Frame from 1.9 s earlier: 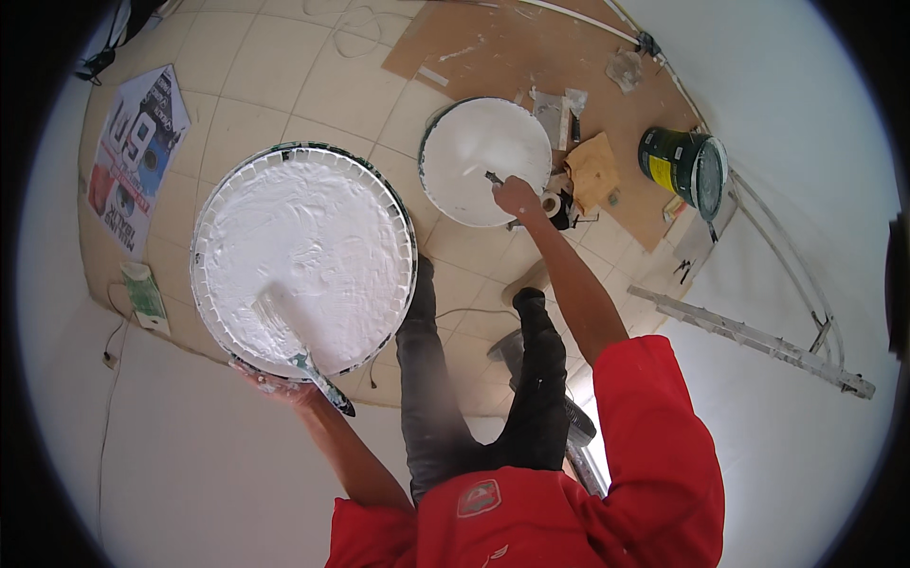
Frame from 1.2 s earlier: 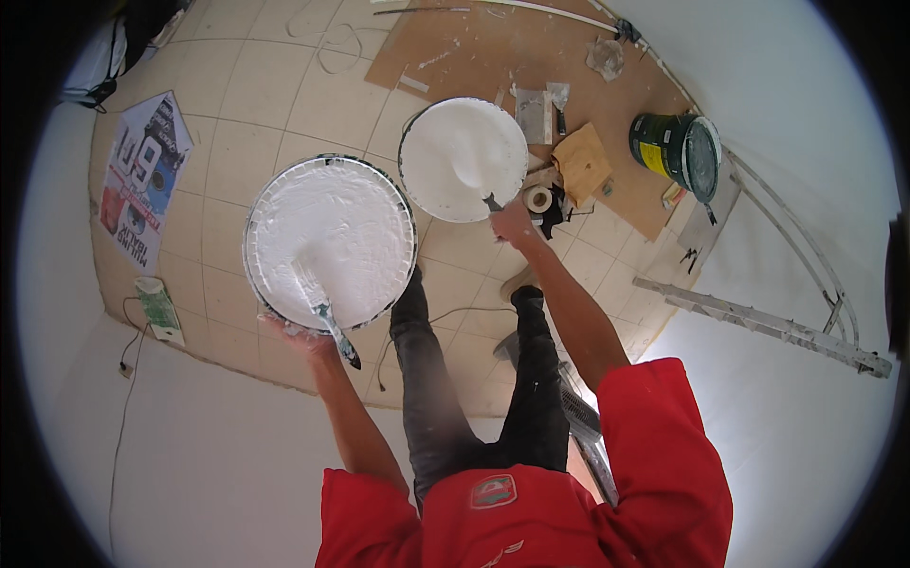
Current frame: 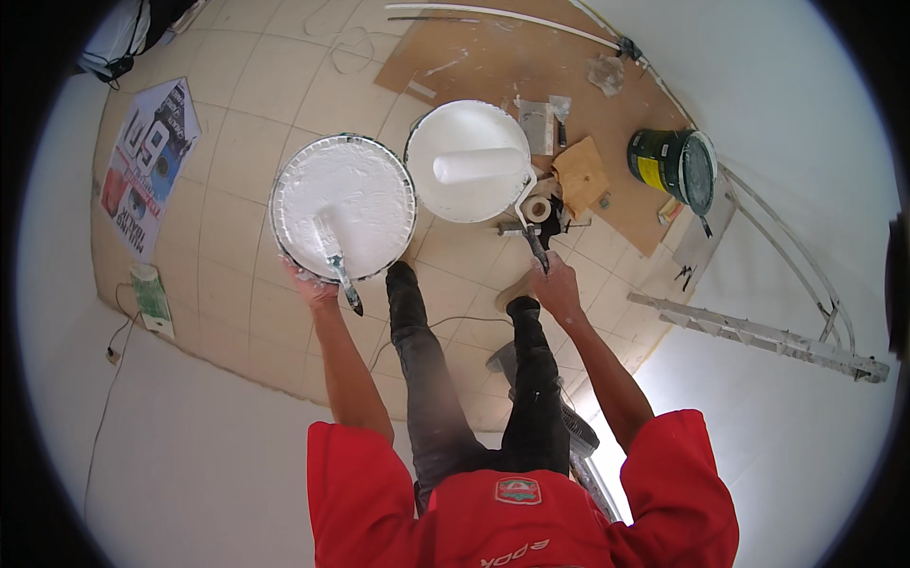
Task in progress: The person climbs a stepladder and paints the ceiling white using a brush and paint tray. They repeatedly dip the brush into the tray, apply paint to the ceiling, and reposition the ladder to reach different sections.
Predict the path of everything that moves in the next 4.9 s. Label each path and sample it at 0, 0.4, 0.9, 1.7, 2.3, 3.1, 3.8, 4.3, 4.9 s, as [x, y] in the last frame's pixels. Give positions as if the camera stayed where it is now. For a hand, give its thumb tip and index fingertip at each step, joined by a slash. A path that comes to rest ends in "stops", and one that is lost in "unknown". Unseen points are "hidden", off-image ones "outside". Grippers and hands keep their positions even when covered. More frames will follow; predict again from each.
round bucket lid used as paint tray: [343, 207] [410, 198] [443, 189] [446, 183] [452, 186] [448, 190] [446, 195] [457, 199] [468, 198]
paintbrush with dark handle: [336, 261] [391, 249] [414, 251] [407, 261] [414, 262] [415, 265] [415, 270] [428, 276] [444, 270]
white paint roller: [499, 168] [495, 157] [511, 151] [539, 158] [517, 224] [533, 201] [590, 192] [626, 188] [602, 168]
left hand: [282, 255]/[298, 232] [335, 234]/[355, 211] [350, 231]/[371, 205] [334, 238]/[355, 207] [339, 239]/[364, 206] [337, 241]/[364, 207] [335, 249]/[362, 213] [345, 251]/[370, 214] [362, 240]/[393, 205]
right hand: [534, 260]/[542, 262] [554, 287]/[567, 273] [590, 293]/[606, 279] [606, 318]/[618, 305] [615, 340]/[636, 324] [599, 334]/[615, 330] [626, 351]/[636, 351] [636, 352]/[629, 373] [623, 346]/[626, 360]

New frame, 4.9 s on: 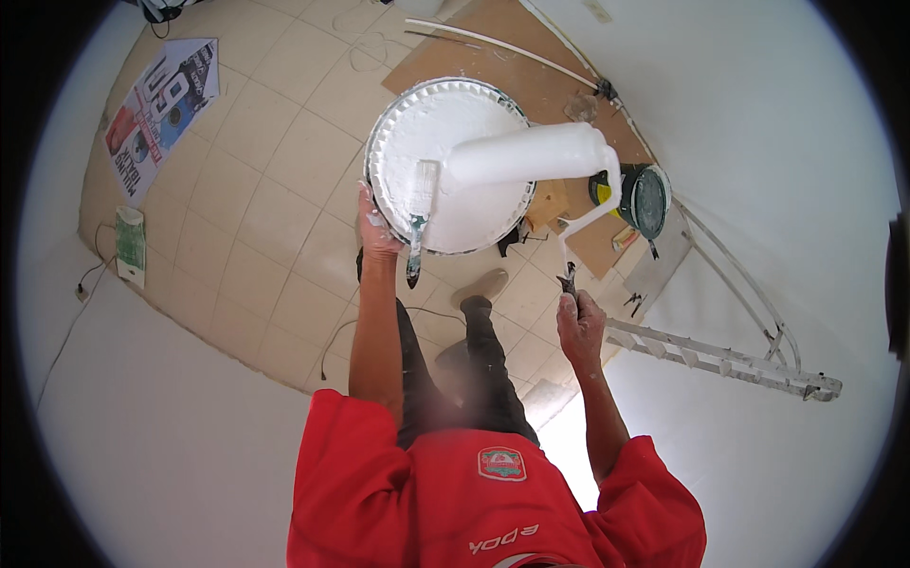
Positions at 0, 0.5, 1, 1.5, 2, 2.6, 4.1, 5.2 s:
round bucket lid used as paint tray: [449, 166] [468, 175] [472, 182] [470, 181] [466, 184] [480, 187] [465, 180] [470, 176]
paintbrush with dark handle: [419, 220] [437, 222] [439, 227] [437, 227] [433, 231] [442, 235] [431, 230] [438, 226]
white paint roller: [555, 153] [530, 150] [531, 149] [531, 148] [547, 150] [529, 142] [604, 158] [593, 187]
left hand: [361, 182]/[389, 163] [387, 180]/[415, 166] [392, 185]/[418, 174] [390, 186]/[417, 174] [383, 189]/[412, 176] [392, 192]/[419, 178] [380, 194]/[404, 177] [385, 190]/[411, 174]
right hand: [562, 296]/[565, 311] [576, 292]/[589, 299] unknown

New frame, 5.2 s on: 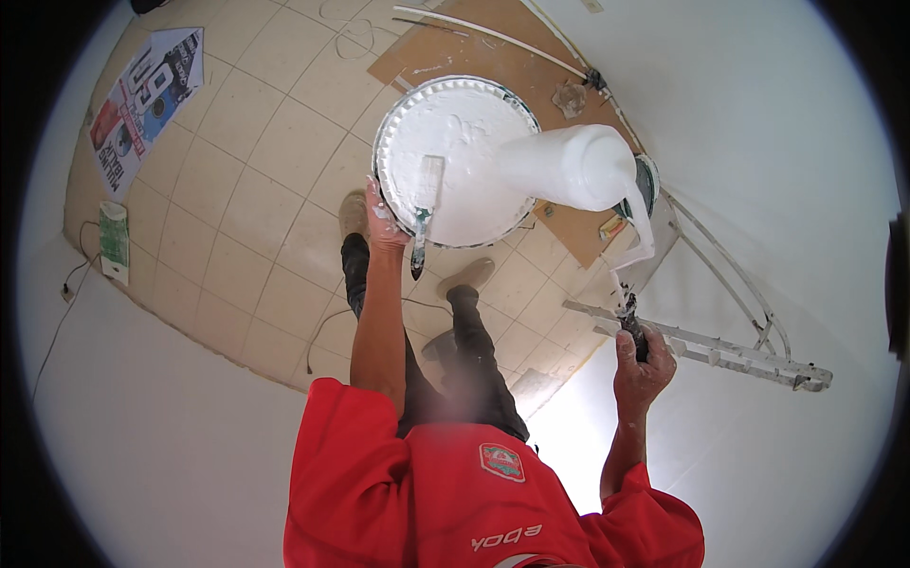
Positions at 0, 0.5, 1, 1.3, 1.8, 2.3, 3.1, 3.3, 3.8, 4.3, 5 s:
round bucket lid used as paint tray: [456, 162] [461, 164] [461, 160] [456, 161] [456, 160] [459, 161] [440, 155] [434, 151] [385, 142] [325, 111] [341, 132]
paintbrush with dark handle: [424, 213] [427, 216] [428, 210] [423, 212] [423, 212] [425, 212] [411, 204] [403, 201] [355, 197] [292, 178] [292, 194]
white paint roller: [586, 169] [569, 171] [566, 161] [565, 162] [565, 158] [564, 157] [583, 143] [577, 140] [575, 141] [456, 139] [457, 142]
left hand: [369, 177]/[396, 160] [373, 176]/[401, 159] [373, 171]/[400, 155] [369, 174]/[395, 157] [370, 173]/[395, 156] [371, 173]/[396, 156] [354, 169]/[380, 153] [350, 168]/[374, 151] [299, 171]/[319, 156] [265, 180]/[242, 147] [293, 188]/[262, 163]
right hand: [618, 332]/[634, 330] [613, 326]/[629, 326] [615, 315]/[632, 315] [607, 319]/[625, 317] [608, 315]/[623, 313] [611, 310]/[625, 309] [604, 298]/[601, 305] [600, 293]/[597, 300] [589, 282]/[583, 295] [492, 193]/[499, 212] [487, 172]/[489, 184]

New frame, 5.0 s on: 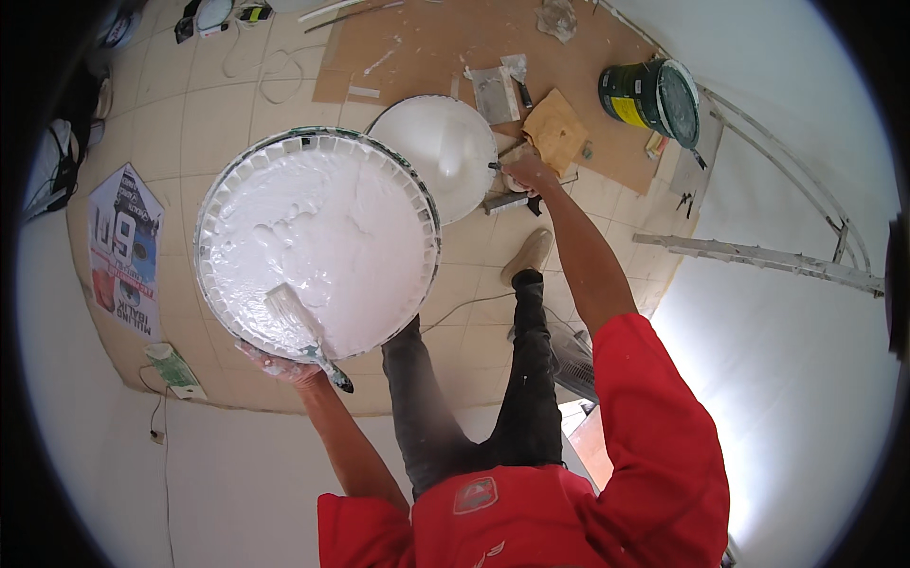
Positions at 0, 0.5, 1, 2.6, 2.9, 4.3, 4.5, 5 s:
round bucket lid used as paint tray: [317, 244] [365, 197] [776, 226] [850, 297] [853, 322] [845, 322] [851, 330] [864, 352]
paintbrush with dark handle: [311, 345] [334, 317] [740, 277] [855, 292] [857, 312] [848, 307] [854, 317] [866, 344]
white paint roller: [455, 153] [497, 159] hidden hidden hidden hidden hidden hidden
left hand: [309, 330]/[263, 344] [341, 312]/[284, 326] [808, 225]/[780, 142] [875, 292]/[873, 280] [878, 307]/[873, 301] [875, 305]/[871, 301] [879, 315]/[875, 310] unknown
right hand: [505, 169]/[513, 181] [578, 197]/[583, 194] [589, 359]/[588, 360] [689, 327]/[688, 328] [721, 305]/[718, 302] [777, 289]/[779, 286] [779, 303]/[782, 299] [803, 344]/[803, 333]

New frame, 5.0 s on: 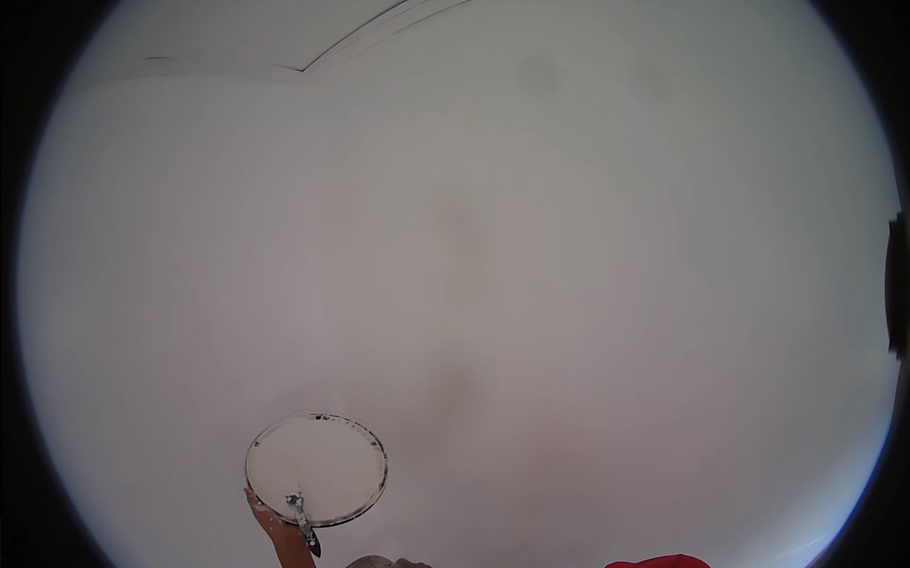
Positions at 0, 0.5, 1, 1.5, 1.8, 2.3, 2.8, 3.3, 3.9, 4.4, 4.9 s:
round bucket lid used as paint tray: [316, 470] [309, 444] [312, 425] [306, 445] [277, 455] [259, 439] [258, 439] [273, 446] [284, 449] [285, 445] [300, 403]
paintbrush with dark handle: [297, 507] [293, 479] [295, 457] [293, 480] [264, 480] [236, 418] [251, 410] [286, 417] [338, 444] [337, 442] [351, 355]
left hand: [245, 487]/[260, 469] [250, 461]/[262, 448] [255, 433]/[266, 430] [251, 457]/[264, 448] [229, 467]/[244, 455] [218, 453]/[235, 445] [217, 454]/[233, 445] [227, 459]/[242, 449] [233, 460]/[248, 449] [236, 457]/[249, 446] [245, 428]/[257, 417]
right hand: [389, 559]/[386, 551] [360, 542]/[359, 536] [349, 514]/[351, 517] [344, 532]/[348, 531] [285, 526]/[281, 511] [241, 420]/[246, 416] [254, 402]/[259, 399] [292, 405]/[296, 407] [349, 442]/[360, 442] [352, 436]/[356, 452] [364, 373]/[373, 368]

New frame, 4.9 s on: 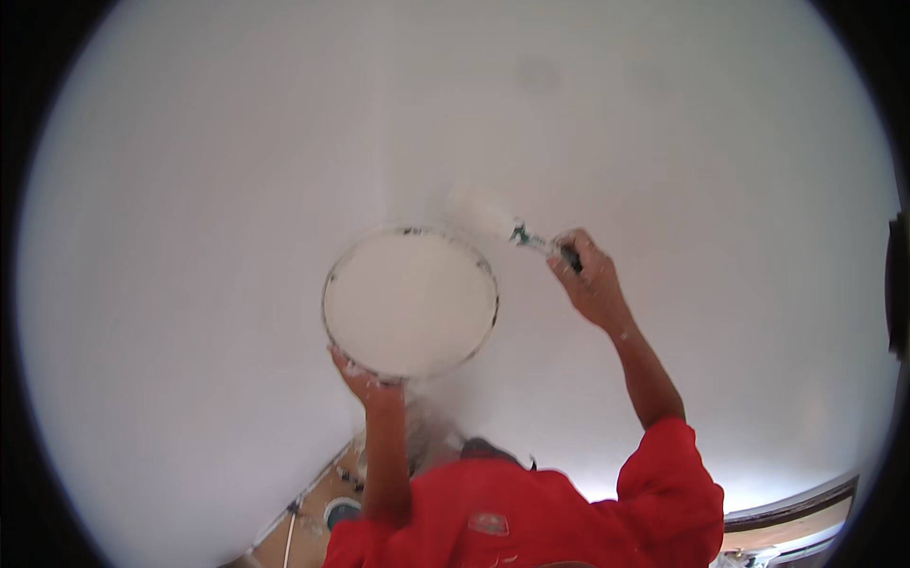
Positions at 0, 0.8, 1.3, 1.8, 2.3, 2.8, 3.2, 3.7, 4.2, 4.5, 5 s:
round bucket lid used as paint tray: [409, 302] [404, 355] [404, 355] [400, 349] [410, 343] [419, 344] [423, 349] [441, 360] [440, 371] [448, 360] [474, 352]
paintbrush with dark handle: [522, 236] outside outside outside [770, 6] outside [763, 7] [759, 3] hidden [790, 30] hidden
left hand: [333, 360]/[342, 333] [318, 413]/[332, 376] [318, 410]/[336, 377] [313, 408]/[332, 374] [324, 400]/[339, 366] [365, 398]/[341, 377] [401, 401]/[338, 391] [413, 404]/[386, 386] [405, 416]/[364, 390] [407, 408]/[373, 378] [418, 406]/[396, 372]
right hand: [549, 265]/[556, 255] [717, 5]/[725, 16] outside outside [757, 12]/[764, 24] outside [755, 13]/[760, 27] [761, 18]/[762, 26] [832, 73]/[833, 82] [799, 54]/[802, 65] [860, 124]/[860, 133]

